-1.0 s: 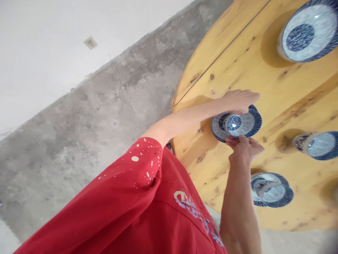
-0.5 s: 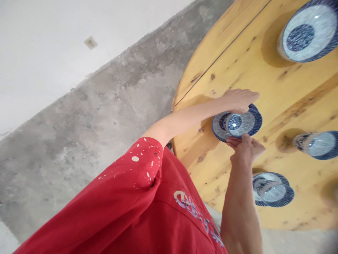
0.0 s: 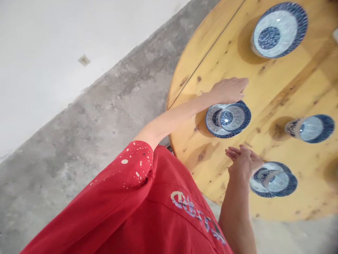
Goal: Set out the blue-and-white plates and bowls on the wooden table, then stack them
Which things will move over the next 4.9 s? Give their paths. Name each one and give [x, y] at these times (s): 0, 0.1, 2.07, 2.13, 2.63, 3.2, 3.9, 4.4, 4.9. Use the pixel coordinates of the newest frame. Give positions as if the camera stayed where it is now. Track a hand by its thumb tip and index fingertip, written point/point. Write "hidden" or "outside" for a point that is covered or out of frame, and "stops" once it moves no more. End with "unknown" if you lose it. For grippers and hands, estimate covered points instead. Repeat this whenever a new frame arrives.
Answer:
blue-and-white bowl: [312, 129] [312, 129] [322, 85] [327, 68] [294, 18] [293, 15] [294, 16] [290, 20] [290, 19]
left hand: [241, 93]/[240, 96] [243, 96]/[241, 99] [305, 81]/[297, 86] [310, 63]/[297, 70] [280, 11]/[278, 17] [278, 13]/[280, 13] outside/[282, 4] outside outside
right hand: [240, 147]/[239, 148] [237, 149]/[234, 150] [309, 102]/[305, 101] [311, 88]/[307, 86] [286, 42]/[287, 37] [285, 40]/[285, 37] [291, 38]/[285, 40] [289, 39]/[285, 39] [281, 44]/[283, 38]

